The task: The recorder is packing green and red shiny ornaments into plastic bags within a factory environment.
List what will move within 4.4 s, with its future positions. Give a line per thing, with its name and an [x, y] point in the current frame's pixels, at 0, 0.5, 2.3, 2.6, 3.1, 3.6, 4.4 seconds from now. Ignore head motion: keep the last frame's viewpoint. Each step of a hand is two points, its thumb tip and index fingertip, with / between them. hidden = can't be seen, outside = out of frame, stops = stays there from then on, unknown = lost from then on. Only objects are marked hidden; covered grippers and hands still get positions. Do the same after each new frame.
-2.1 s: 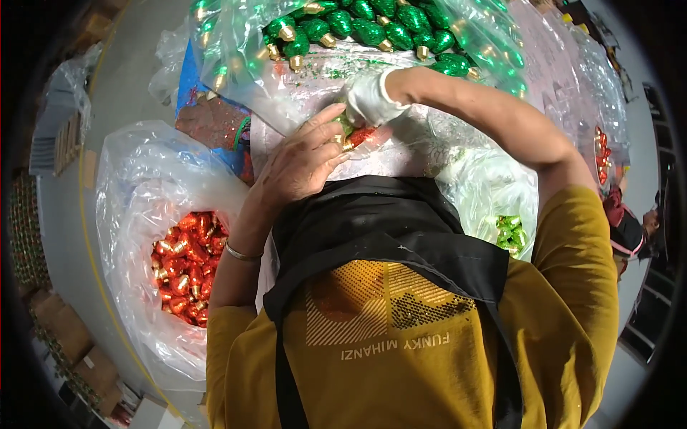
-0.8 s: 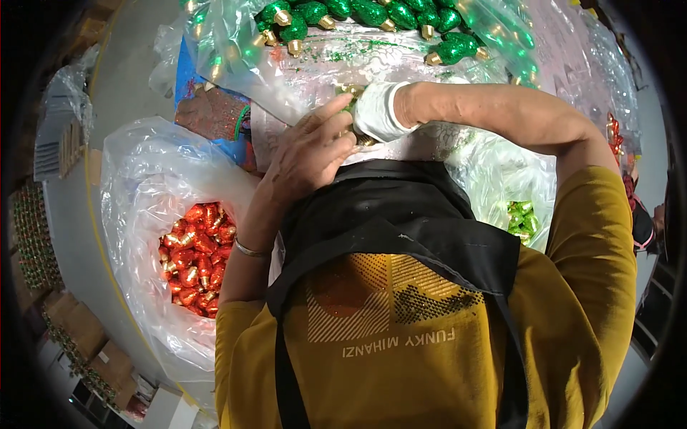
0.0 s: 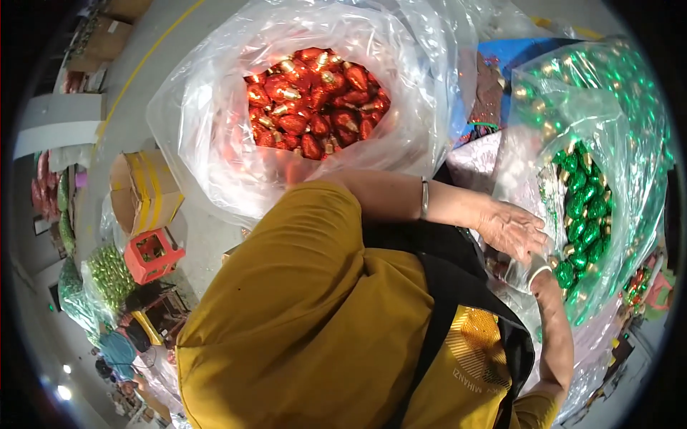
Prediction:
dark green glitter bulb ornament: hidden hidden hidden hidden hidden [558, 266] [534, 280]
left hand: [514, 260]/[524, 257] [517, 240]/[524, 247] [497, 197]/[506, 200] [497, 213]/[510, 220] [334, 94]/[326, 85] [318, 129]/[314, 120] [346, 118]/[345, 100]
right hand: [513, 251]/[515, 235] [501, 269]/[502, 259] [542, 388]/[545, 381] [442, 376]/[445, 374] [477, 368]/[476, 363] [563, 272]/[570, 268] [526, 294]/[545, 260]

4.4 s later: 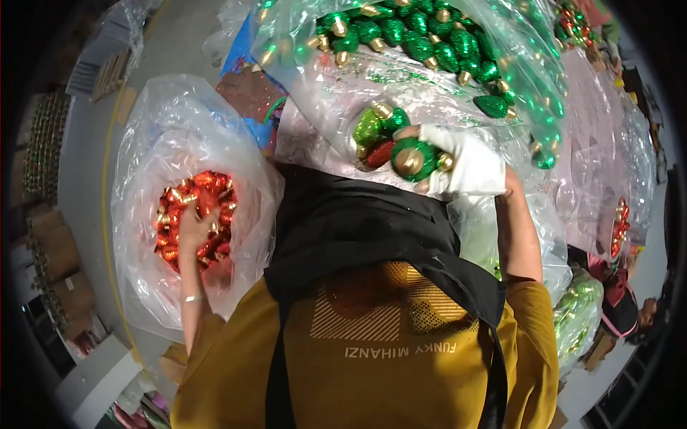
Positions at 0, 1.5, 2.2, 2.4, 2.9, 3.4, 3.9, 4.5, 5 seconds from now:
clear plastic tub: [378, 137] [365, 132] [361, 127] [365, 125] [367, 118] [357, 112] [375, 127] [367, 128] [364, 115]
lime glitter bulb ornament: hidden [430, 126] hidden hidden hidden hidden [430, 127] [440, 129] [409, 110]
dark green glitter bulb ornament: [412, 160] [386, 87] [375, 122] [376, 125] [367, 119] [358, 116] [365, 122] [371, 129] hidden
red glitter bulb ornament: [204, 204] hidden hidden hidden [374, 93] hidden hidden hidden [357, 95]
left hand: [213, 219]/[203, 208] [357, 129]/[365, 127] [357, 109]/[363, 105] [360, 109]/[369, 101] [372, 84]/[374, 79] [382, 81]/[382, 77] [382, 87]/[379, 87] [374, 88]/[381, 84] [359, 131]/[355, 120]
right hand: [417, 182]/[402, 130] [389, 86]/[390, 69] [390, 123]/[394, 110] [389, 122]/[395, 110] [389, 122]/[396, 114] [389, 106]/[380, 97] [386, 140]/[380, 135] [398, 129]/[394, 122] [372, 76]/[371, 84]

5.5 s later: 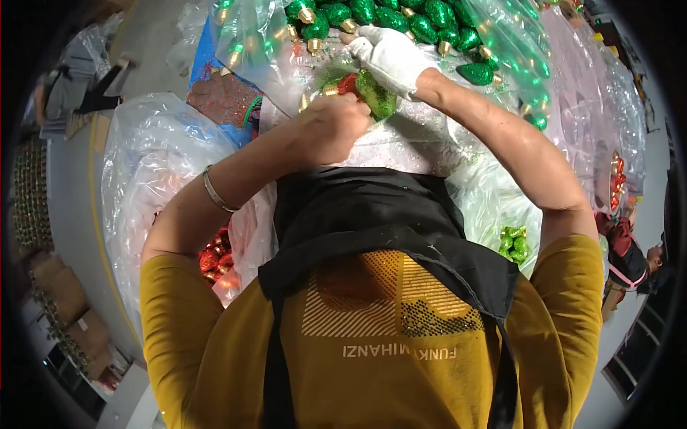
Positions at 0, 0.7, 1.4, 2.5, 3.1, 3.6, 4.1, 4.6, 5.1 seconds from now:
clear plastic tub: [346, 99] [337, 102] [343, 112] [342, 120] [362, 117] stops
lime glitter bulb ornament: [376, 94] [363, 103] [377, 121] [377, 128] stops
red glitter bulb ornament: [348, 86] [348, 86] [348, 86] hidden [369, 94] stops
red glitter bulb ornament: hidden hidden hidden hidden hidden hidden hidden [302, 106] [365, 126]
dark green glitter bulb ornament: hidden hidden hidden hidden hidden hidden [511, 102] [484, 94] [401, 81]
left hand: [352, 137]/[350, 134] [344, 142]/[348, 140] [359, 150]/[354, 145] [308, 114]/[327, 101] [332, 121]/[360, 90] [228, 236]/[221, 227] [238, 238]/[240, 235] [297, 125]/[310, 67] [351, 144]/[369, 108]
right hand: [347, 36]/[352, 44] [354, 74]/[362, 64] [378, 97]/[371, 95] [353, 106]/[346, 98] [451, 71]/[454, 71] [475, 72]/[477, 59] [498, 71]/[489, 74] [500, 103]/[495, 94] [396, 75]/[392, 52]

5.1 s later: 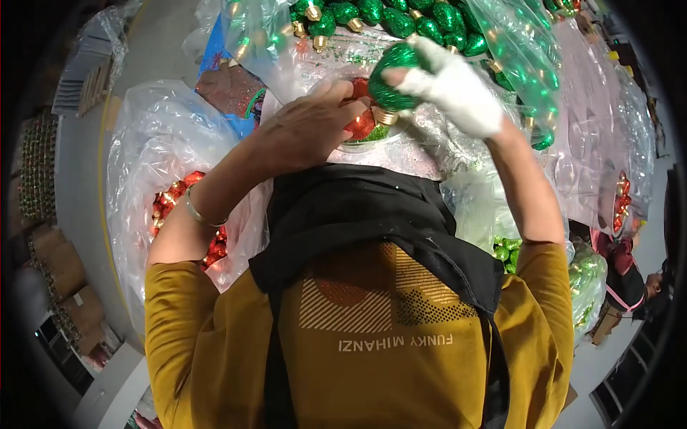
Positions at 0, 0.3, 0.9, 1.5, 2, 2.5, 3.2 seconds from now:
red glitter bulb ornament: [360, 123] [365, 137] [358, 132] [348, 135] [356, 139] [336, 121] [332, 120]
dark green glitter bulb ornament: [395, 79] [375, 80] [383, 106] [385, 122] stops
lime glitter bulb ornament: hidden hidden hidden hidden hidden [414, 125] [350, 92]
left hand: [345, 140]/[365, 106] [355, 158]/[369, 134] [355, 154]/[367, 131] [342, 152]/[358, 132] [347, 161]/[365, 141] [342, 156]/[361, 137] [344, 157]/[359, 138]
right hand: [386, 73]/[391, 51] [363, 92]/[367, 55] [391, 122]/[383, 99] [569, 245]/[573, 242] [478, 243]/[484, 248] [448, 149]/[451, 112] [362, 103]/[356, 91]

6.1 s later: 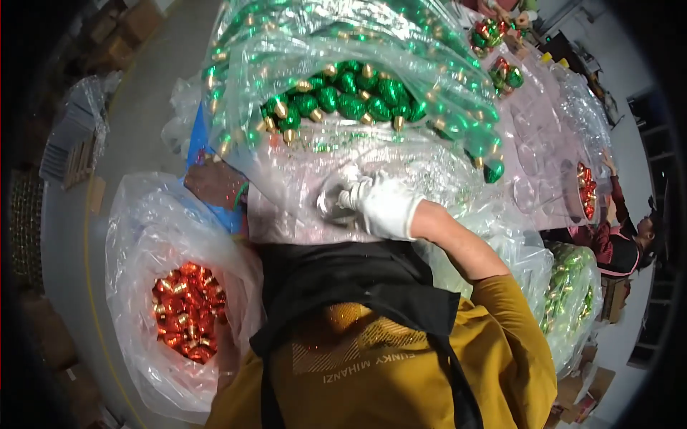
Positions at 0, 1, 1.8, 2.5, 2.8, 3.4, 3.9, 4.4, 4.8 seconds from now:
clear plastic tub: [343, 198] [358, 219] [358, 219] [358, 219] [358, 219] [349, 212] [341, 207] [349, 211] [352, 209]
plastic bag of dark green ornaments: [349, 75] [355, 54] [362, 76] [358, 105] [360, 132] stops
red glitter bulb ornament: hidden [277, 57] [276, 56] [274, 55] [262, 89] [307, 159] [344, 216] stops
dark green glitter bulb ornament: hidden hidden hidden [393, 139] [392, 151] [385, 202] [368, 207] stops
lime glitter bulb ornament: hidden hidden hidden hidden hidden hidden hidden [493, 232] [348, 207]
left hand: [228, 318]/[224, 313] [289, 33]/[288, 29] [329, 70]/[334, 54] [291, 35]/[284, 20] [283, 75]/[275, 52] [372, 218]/[382, 191] [347, 227]/[352, 212] [341, 233]/[335, 216] [330, 229]/[330, 217]
right hand: [369, 206]/[370, 198] [387, 5]/outside [380, 8]/outside [384, 92]/[378, 79] [395, 143]/[393, 122] [414, 212]/[426, 169] [463, 274]/[472, 270] [477, 244]/[486, 212] [374, 210]/[366, 198]

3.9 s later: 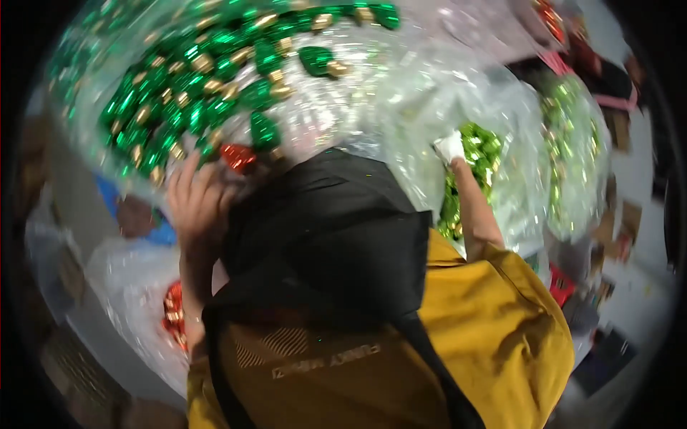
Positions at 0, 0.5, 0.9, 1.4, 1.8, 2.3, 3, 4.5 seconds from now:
clear plastic tub: [252, 148] [263, 145] [264, 142] [266, 137] [261, 146] [267, 144] [274, 138] [223, 170]
lime glitter bulb ornament: hidden [399, 92] [200, 179] [206, 159] [221, 150] [229, 144] hidden hidden
left hand: [231, 186]/[225, 168] [230, 196]/[211, 186] [216, 202]/[205, 192] [216, 195]/[211, 189] [220, 198]/[214, 194] [221, 198]/[215, 194] [222, 196]/[217, 191] [187, 223]/[196, 201]
right hand: [439, 138]/[448, 129] [383, 121]/[371, 67] [218, 165]/[207, 156] [241, 157]/[230, 159] [236, 152]/[234, 148] [264, 150]/[266, 146] [254, 128]/[260, 123] [273, 149]/[256, 142]

